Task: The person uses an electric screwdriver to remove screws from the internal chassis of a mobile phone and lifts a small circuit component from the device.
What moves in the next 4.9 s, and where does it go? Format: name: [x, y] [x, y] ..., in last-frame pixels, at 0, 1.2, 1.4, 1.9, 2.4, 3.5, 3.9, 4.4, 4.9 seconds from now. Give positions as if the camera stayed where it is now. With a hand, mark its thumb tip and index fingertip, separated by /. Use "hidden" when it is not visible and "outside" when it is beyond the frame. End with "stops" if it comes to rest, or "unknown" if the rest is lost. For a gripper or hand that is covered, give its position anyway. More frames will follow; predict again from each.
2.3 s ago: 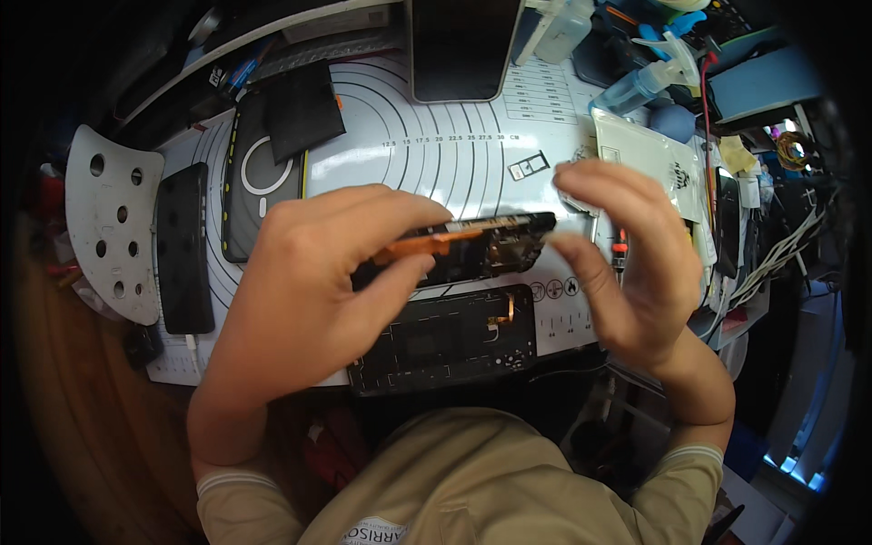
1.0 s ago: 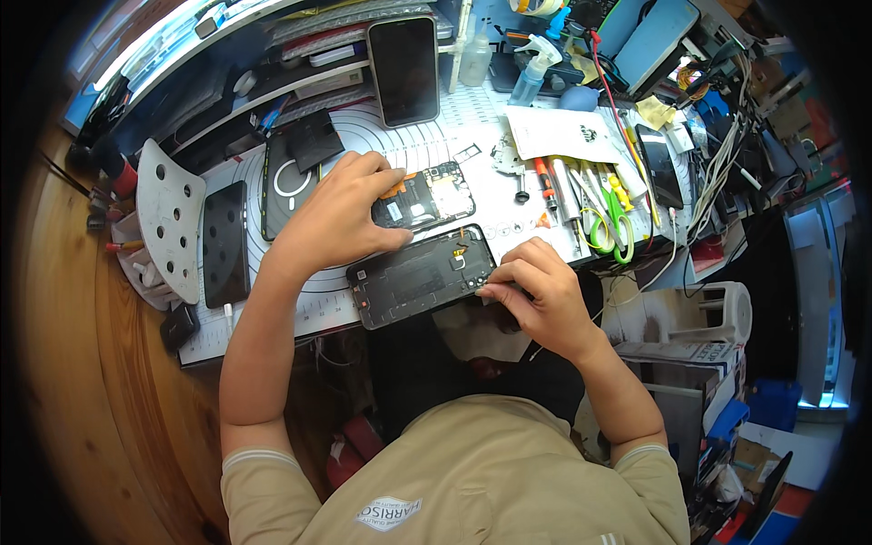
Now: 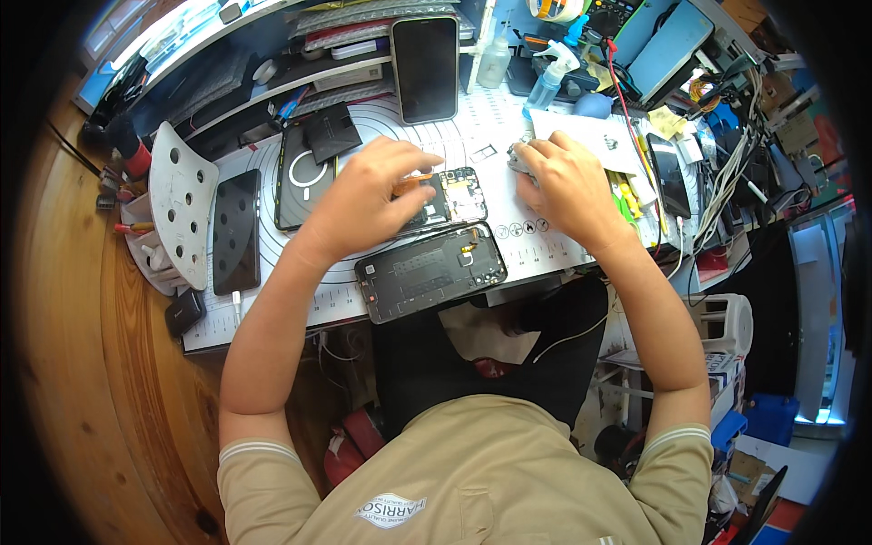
small silver board cover plate: [520, 159] [464, 164] [466, 178] [467, 190] stops
left hand: [426, 190]/[433, 161] [438, 164]/[447, 149] [441, 169]/[451, 150] [434, 174]/[446, 152] [436, 180]/[449, 156] [434, 186]/[452, 159] [437, 189]/[454, 161] [442, 189]/[456, 163] [456, 200]/[456, 166]
right hand: [530, 172]/[530, 160] [483, 172]/[485, 145] [477, 177]/[472, 163] [483, 184]/[483, 184] [479, 189]/[481, 190] [475, 198]/[483, 197] [474, 215]/[473, 203] [485, 219]/[478, 201] [483, 222]/[477, 208]

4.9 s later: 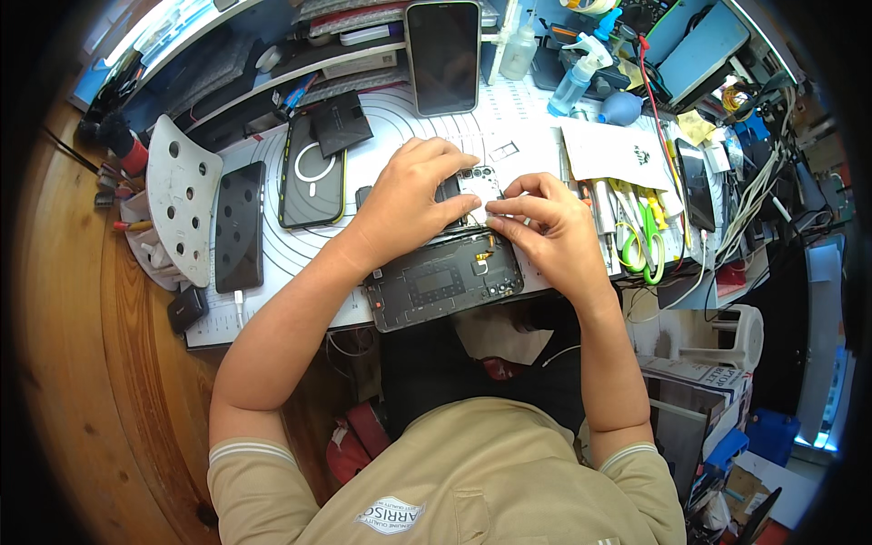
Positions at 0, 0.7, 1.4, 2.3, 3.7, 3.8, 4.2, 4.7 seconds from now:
left hand: [471, 201]/[474, 164] [452, 249]/[488, 195] [435, 249]/[481, 203] [460, 199]/[454, 189] [465, 194]/[455, 183] [464, 193]/[455, 183] [465, 192]/[455, 181] [462, 203]/[453, 183]
right hand: [500, 226]/[494, 211] [521, 229]/[515, 206] [514, 236]/[510, 208] [487, 226]/[495, 193] [492, 179]/[483, 173] [493, 179]/[483, 171] [486, 194]/[486, 163] [484, 222]/[487, 174]

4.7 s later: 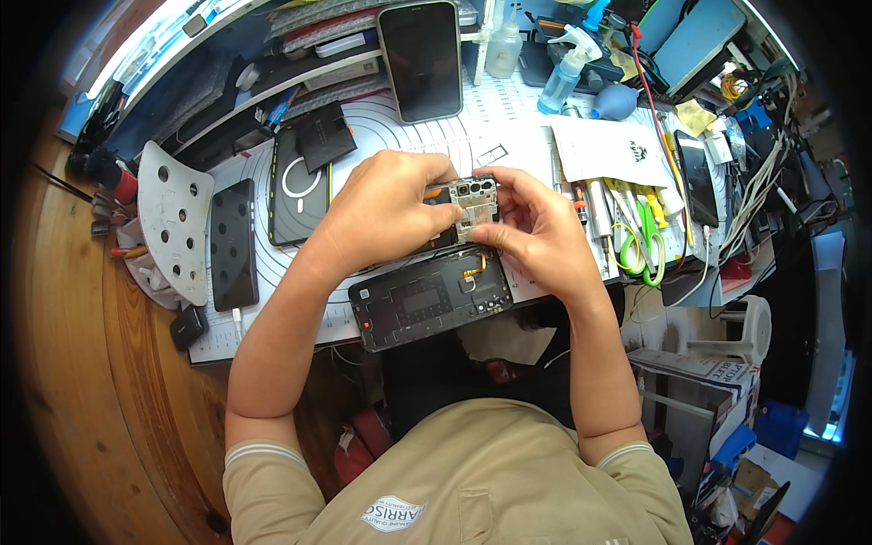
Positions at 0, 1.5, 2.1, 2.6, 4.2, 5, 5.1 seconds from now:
silver electric screwdriver: [598, 208] [635, 197] [661, 102] [579, 76] [560, 86] [575, 121] [575, 122]
red and black screwdriver: [579, 199] [591, 177] hidden hidden hidden hidden hidden
left hand: [451, 212]/[441, 191] [439, 200]/[438, 178] [441, 195]/[437, 165] [438, 187]/[431, 174] [451, 195]/[449, 165] [458, 208]/[448, 176] [458, 208]/[448, 176]
right hand: [475, 230]/[477, 179] [618, 182]/[620, 197] [672, 123]/[610, 76] [624, 86]/[555, 56] [623, 107]/[539, 48] [632, 151]/[549, 87] [632, 152]/[549, 89]

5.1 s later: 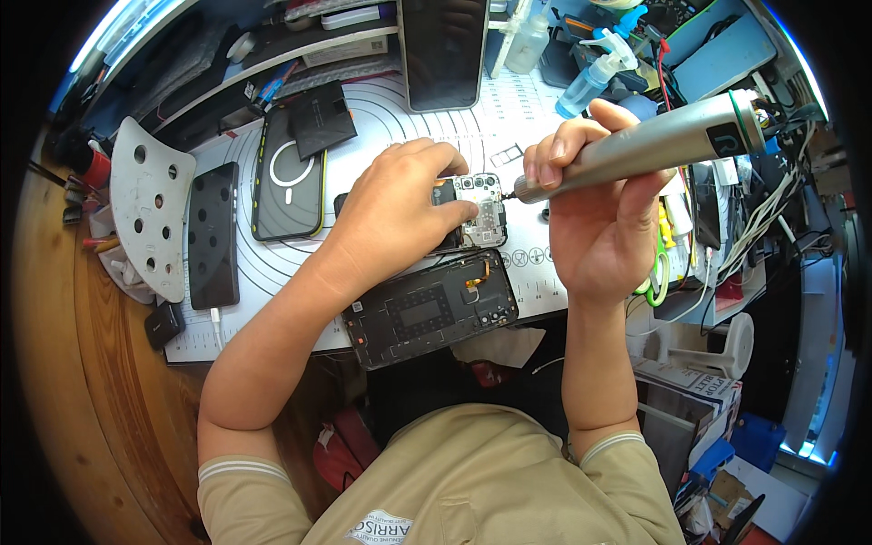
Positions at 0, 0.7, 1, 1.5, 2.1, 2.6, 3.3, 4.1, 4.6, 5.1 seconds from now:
opened phone chassis: [429, 218] [430, 217] [430, 216] [430, 215] [430, 215] [430, 214] [437, 218] [439, 214] [468, 247] [463, 267]
silver electric screwdriver: [638, 147] [627, 145] [622, 141] [628, 155] [624, 151] [625, 154] [533, 227] [566, 228] [586, 242] [589, 246]
right hand: [673, 181]/[594, 97] [658, 174]/[572, 102] [649, 172]/[553, 107] [626, 192]/[559, 142] [621, 189]/[557, 143] [621, 191]/[562, 149] [516, 282]/[502, 228] [530, 254]/[524, 224] [546, 269]/[535, 250] [543, 281]/[534, 254]

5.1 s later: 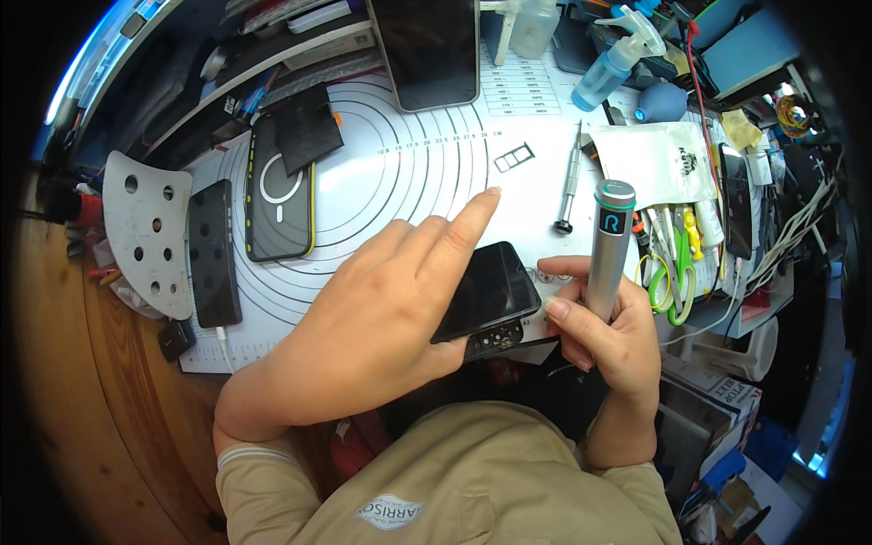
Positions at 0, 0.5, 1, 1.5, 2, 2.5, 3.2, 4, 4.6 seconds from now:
opened phone chassis: [452, 301] [428, 223] [425, 207] [413, 211] stops
silver electric screwdriver: [606, 262] [588, 237] [675, 236] [660, 225] [717, 207] [710, 190] [555, 177] [537, 154] [502, 202]
left hand: [443, 327]/[496, 195] [412, 219]/[437, 166] [440, 238]/[441, 160] [505, 235]/[516, 203] [527, 216]/[538, 204] [524, 229]/[528, 233] [505, 179]/[516, 205] [497, 180]/[507, 183] [491, 193]/[500, 201]
right hand: [552, 302]/[545, 267] [583, 264]/[562, 217] [698, 225]/[680, 201] [668, 219]/[660, 192] [723, 205]/[713, 160] [713, 191]/[701, 137] [524, 222]/[551, 214] [549, 195]/[557, 184] [525, 211]/[525, 195]

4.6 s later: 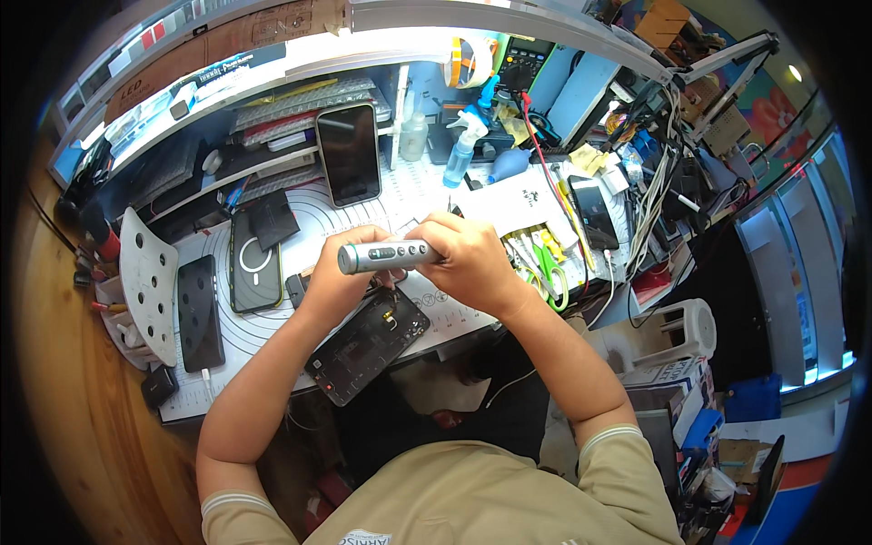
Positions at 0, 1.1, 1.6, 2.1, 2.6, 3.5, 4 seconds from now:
silver electric screwdriver: [402, 253] [451, 217] [419, 240] [433, 221] [436, 219] [720, 106] [644, 204]
left hand: [395, 250]/[401, 255] [410, 253]/[408, 246] [414, 251]/[418, 242] [410, 248]/[409, 230] [416, 229]/[422, 223] [387, 194]/[398, 196] [402, 224]/[407, 209]
right hand: [418, 257]/[415, 245] [453, 242]/[466, 240] [441, 249]/[445, 242] [446, 241]/[450, 235] [439, 236]/[440, 221] [685, 86]/[683, 88] [683, 219]/[612, 151]

